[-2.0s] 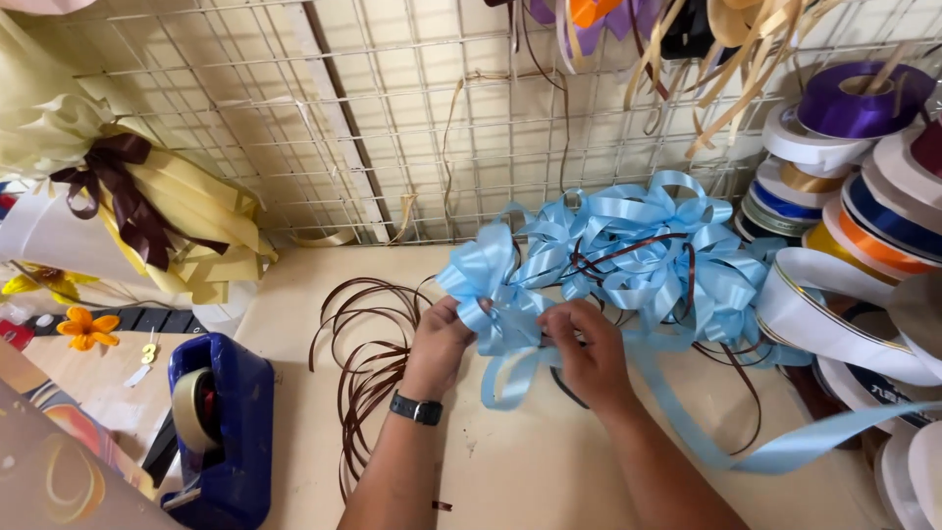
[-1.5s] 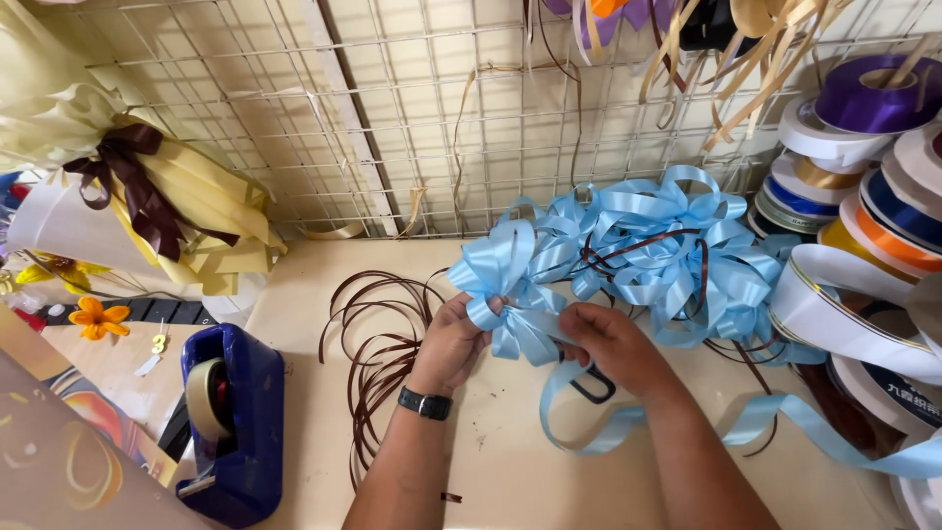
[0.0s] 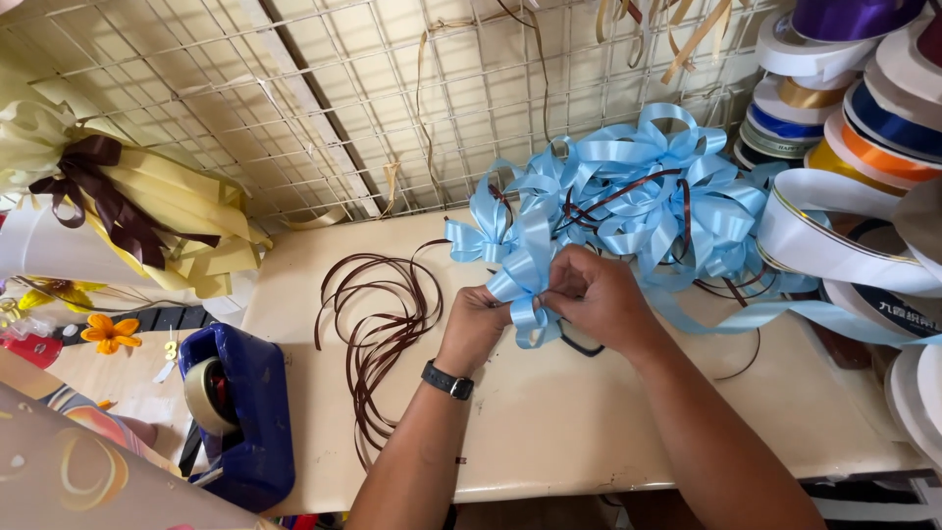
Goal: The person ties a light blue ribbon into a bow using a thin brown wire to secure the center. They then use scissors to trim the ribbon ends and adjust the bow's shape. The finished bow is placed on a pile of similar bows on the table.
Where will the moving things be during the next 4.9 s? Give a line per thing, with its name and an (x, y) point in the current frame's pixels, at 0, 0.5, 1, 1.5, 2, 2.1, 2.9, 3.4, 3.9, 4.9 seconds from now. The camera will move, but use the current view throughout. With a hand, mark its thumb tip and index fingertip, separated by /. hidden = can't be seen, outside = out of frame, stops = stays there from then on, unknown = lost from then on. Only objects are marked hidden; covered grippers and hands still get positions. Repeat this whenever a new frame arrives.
light blue ribbon bow: (525, 280) (488, 261) (469, 260) (499, 268) (515, 264) (515, 261) (455, 244) (479, 259) (487, 259) (525, 269)
long light blue ribbon strand: (758, 315) (762, 320) (696, 216) (739, 240) (736, 279) (737, 281) (735, 260) (750, 258) (745, 188) (745, 231)
left hand: (538, 307)/(538, 291) (481, 270)/(484, 269) (450, 266)/(455, 270) (487, 272)/(494, 270) (529, 288)/(526, 276) (526, 289)/(522, 277) (439, 257)/(442, 243) (474, 265)/(479, 265) (481, 267)/(484, 259) (531, 302)/(525, 290)
right hand: (545, 298)/(550, 282) (541, 252)/(521, 245) (741, 196)/(709, 182) (566, 260)/(562, 278) (536, 289)/(538, 287) (537, 292)/(530, 289) (661, 236)/(652, 219) (548, 272)/(542, 267) (678, 215)/(678, 214) (543, 290)/(552, 292)

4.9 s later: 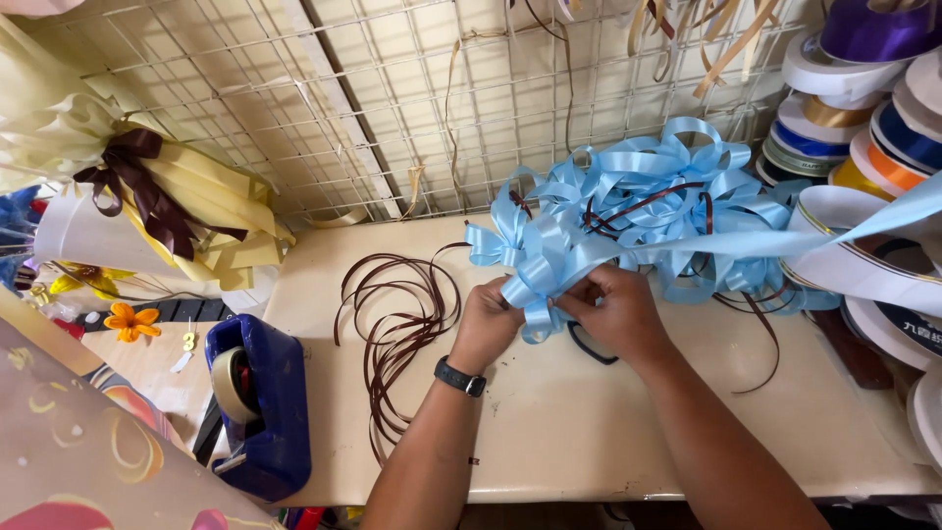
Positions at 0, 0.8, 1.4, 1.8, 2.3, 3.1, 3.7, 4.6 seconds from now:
light blue ribbon bow: (545, 272) (427, 232) (487, 248) (495, 254) (512, 267) (530, 281) (537, 286) (391, 243)
black-handled scissors: (589, 340) (571, 329) (543, 292) (554, 290) (552, 294) (554, 288) (554, 286) (561, 332)
long light blue ribbon strand: (765, 243) (691, 198) (711, 212) (723, 230) (734, 259) (742, 207) (742, 245) (785, 307)
left hand: (549, 305)/(544, 293) (433, 247)/(428, 239) (490, 255)/(487, 257) (487, 259)/(490, 256) (512, 273)/(511, 273) (533, 292)/(533, 287) (530, 305)/(532, 304) (373, 271)/(388, 260)
right hand: (561, 293)/(570, 295) (585, 341)/(590, 325) (541, 326)/(574, 304) (545, 318)/(576, 290) (536, 321)/(567, 269) (548, 329)/(585, 294) (547, 325)/(586, 294) (487, 312)/(482, 307)

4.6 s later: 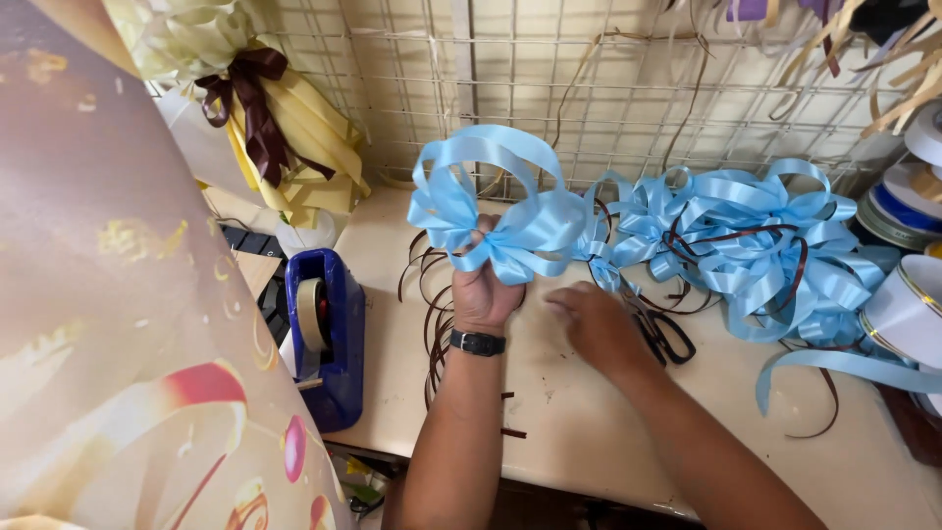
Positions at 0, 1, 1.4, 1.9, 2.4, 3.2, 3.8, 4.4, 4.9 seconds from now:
light blue ribbon bow: (493, 213) (580, 245) (611, 259) (624, 259) (575, 239) (628, 271) (624, 294) (663, 338) (670, 373)
thin brown ribbon tie: (439, 317) (641, 249) (623, 303) (603, 338) (626, 305) (638, 309) (597, 364) (617, 339) (635, 336)
left hand: (471, 236)/(485, 229) (580, 258)/(579, 247) (608, 281)/(607, 281) (598, 290)/(603, 284) (567, 257)/(569, 255) (603, 292)/(610, 284) (625, 316)/(629, 285) (623, 356)/(645, 341) (632, 374)/(645, 366)
right hand: (555, 303)/(547, 298) (665, 269)/(666, 266) (626, 290)/(622, 286) (601, 326)/(604, 335) (620, 333)/(628, 253) (642, 309)/(641, 292) (649, 297)/(650, 311) (684, 270)/(653, 266) (645, 340)/(629, 333)

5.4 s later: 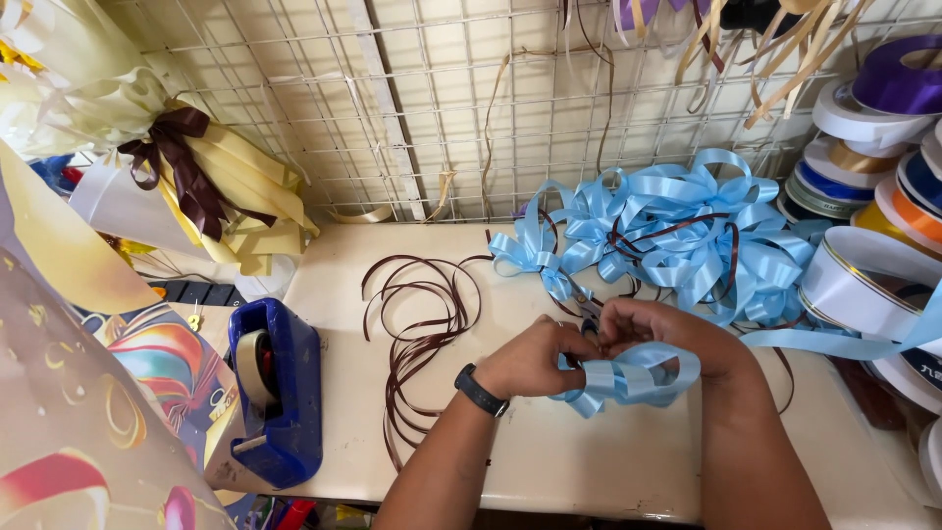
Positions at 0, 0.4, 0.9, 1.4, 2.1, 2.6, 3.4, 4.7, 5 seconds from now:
light blue ribbon bow: (627, 377) (648, 385) (677, 418) (655, 391) (659, 427) (625, 385) (609, 382) (604, 387) (607, 361)
thin brown ribbon tie: (596, 343) (616, 330) (628, 334) (635, 308) (651, 310) (612, 329) (572, 318) (571, 312) (592, 313)
left hand: (588, 379)/(603, 366) (608, 383)/(621, 374) (629, 393)/(646, 397) (607, 383)/(639, 368) (618, 395)/(641, 377) (579, 346)/(615, 340) (566, 350)/(600, 341) (563, 354)/(593, 349) (561, 330)/(593, 319)
right hand: (608, 360)/(598, 341) (639, 299)/(607, 295) (599, 298)/(585, 318) (644, 259)/(629, 276) (663, 241)/(654, 258) (611, 287)/(581, 269) (591, 333)/(571, 333) (582, 327)/(570, 323) (612, 312)/(600, 319)

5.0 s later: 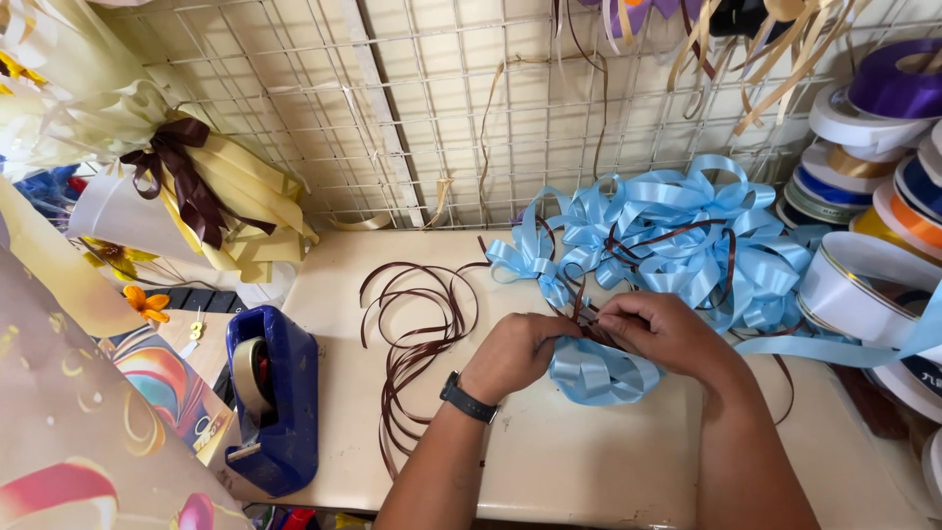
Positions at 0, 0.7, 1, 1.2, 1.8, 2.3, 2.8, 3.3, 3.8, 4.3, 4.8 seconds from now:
light blue ribbon bow: (601, 370) (611, 373) (613, 375) (617, 382) (635, 393) (640, 398) (629, 380) (615, 367) (619, 373) (604, 366) (583, 349)
thin brown ribbon tie: (586, 321) (563, 305) (559, 306) (557, 311) (580, 328) (591, 333) (587, 319) (584, 310) (595, 307) (611, 317) (600, 354)
left hand: (555, 338)/(587, 327) (570, 331)/(597, 327) (573, 336)/(593, 334) (583, 335)/(598, 342) (591, 353)/(612, 353) (596, 366)/(617, 360) (585, 348)/(603, 343) (568, 331)/(586, 332) (577, 333)/(589, 338) (579, 333)/(600, 329) (544, 331)/(567, 325)
right hand: (605, 320)/(594, 326) (578, 315)/(563, 301) (576, 312)/(565, 310) (575, 316)/(565, 317) (593, 321)/(576, 329) (601, 324)/(581, 323) (588, 327)/(568, 296) (607, 302)/(594, 303) (622, 284)/(604, 285) (657, 272)/(654, 279) (588, 336)/(575, 317)

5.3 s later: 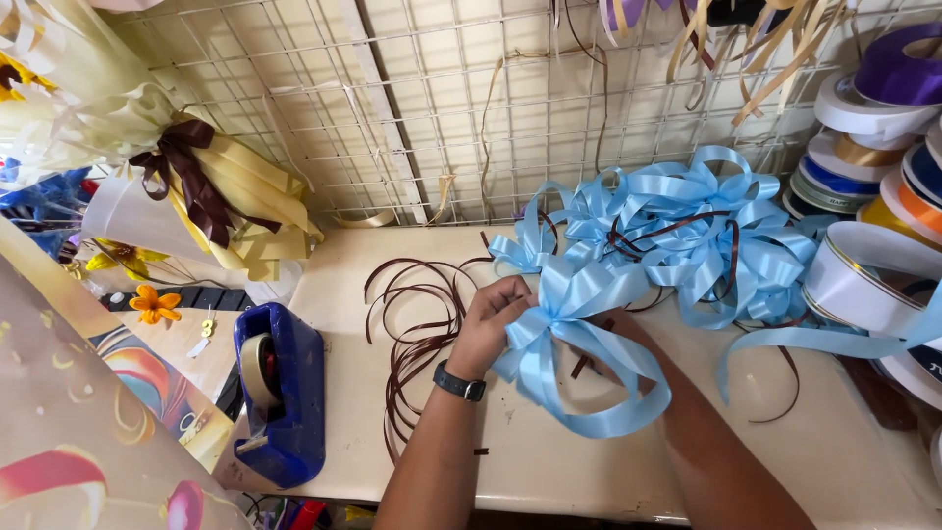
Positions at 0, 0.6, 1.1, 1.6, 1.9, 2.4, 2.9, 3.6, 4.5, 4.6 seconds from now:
light blue ribbon bow: (574, 331) (558, 320) (573, 299) (563, 293) (569, 314) (571, 316) (571, 314) (552, 298) (532, 295) (526, 292)
thin brown ribbon tie: (583, 361) (567, 326) (554, 295) (542, 297) (558, 305) (558, 305) (555, 308) (551, 303) (551, 275) (550, 270)
left hand: (535, 296)/(531, 311) (537, 278)/(530, 296) (540, 290)/(528, 308) (541, 291)/(549, 283) (556, 309)/(564, 316) (559, 310)/(560, 319) (551, 297)/(552, 319) (547, 288)/(552, 309) (496, 261)/(505, 271) (482, 257)/(496, 269)
right hand: (571, 337)/(558, 329) (562, 311)/(570, 342) (578, 318)/(552, 303) (541, 335)/(532, 341) (566, 303)/(558, 294) (569, 303)/(555, 296) (556, 314)/(555, 313) (562, 302)/(549, 297) (649, 256)/(632, 290) (661, 252)/(642, 284)

